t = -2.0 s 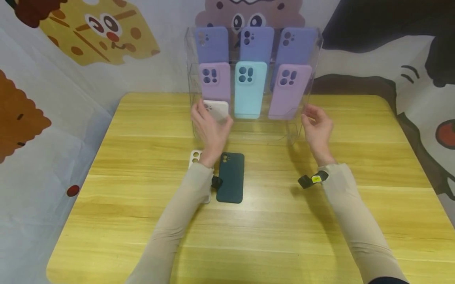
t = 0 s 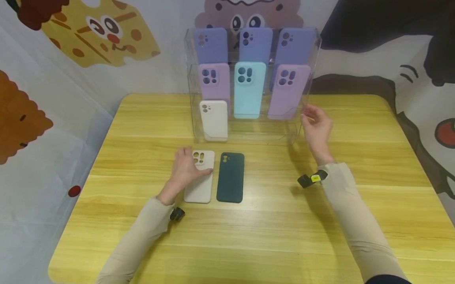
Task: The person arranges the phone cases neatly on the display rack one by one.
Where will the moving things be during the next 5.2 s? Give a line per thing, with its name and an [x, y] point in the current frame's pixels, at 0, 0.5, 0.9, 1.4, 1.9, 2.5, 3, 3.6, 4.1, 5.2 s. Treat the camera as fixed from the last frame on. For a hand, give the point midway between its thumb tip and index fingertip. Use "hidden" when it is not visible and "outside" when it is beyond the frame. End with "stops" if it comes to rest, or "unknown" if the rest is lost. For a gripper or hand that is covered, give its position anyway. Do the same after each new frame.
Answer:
white phone case with large multi-lens cutout: [199, 177] [198, 177] [196, 179] [199, 172] [213, 163] [235, 139] [249, 109] [252, 108] [251, 113] [250, 117]
left hand: [202, 161] [204, 164] [203, 168] [205, 158] [218, 149] [237, 124] [252, 94] [254, 95] [252, 102] [251, 108]

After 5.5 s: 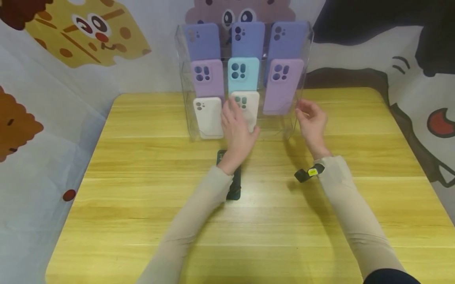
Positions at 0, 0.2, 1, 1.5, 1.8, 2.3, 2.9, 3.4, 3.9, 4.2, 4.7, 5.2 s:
dark green phone case: [229, 175] [229, 175] [229, 175] [228, 174] [228, 175] [233, 172] [255, 153] [273, 130] [281, 101] [282, 103] [281, 110] [279, 115]
left hand: [245, 110] [240, 121] [236, 154] [235, 158] [235, 160] [241, 158] [261, 136] [278, 114] [293, 88] [293, 91] [291, 98] [288, 104]

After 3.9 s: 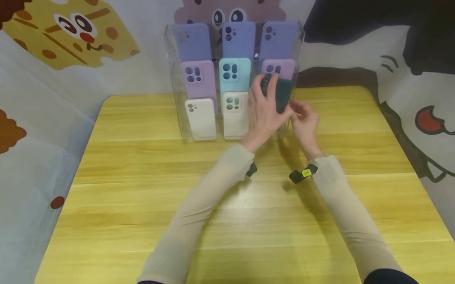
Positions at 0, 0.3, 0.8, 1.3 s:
dark green phone case: [273, 103] [274, 104] [273, 111] [272, 116]
left hand: [285, 89] [285, 91] [283, 98] [280, 104]

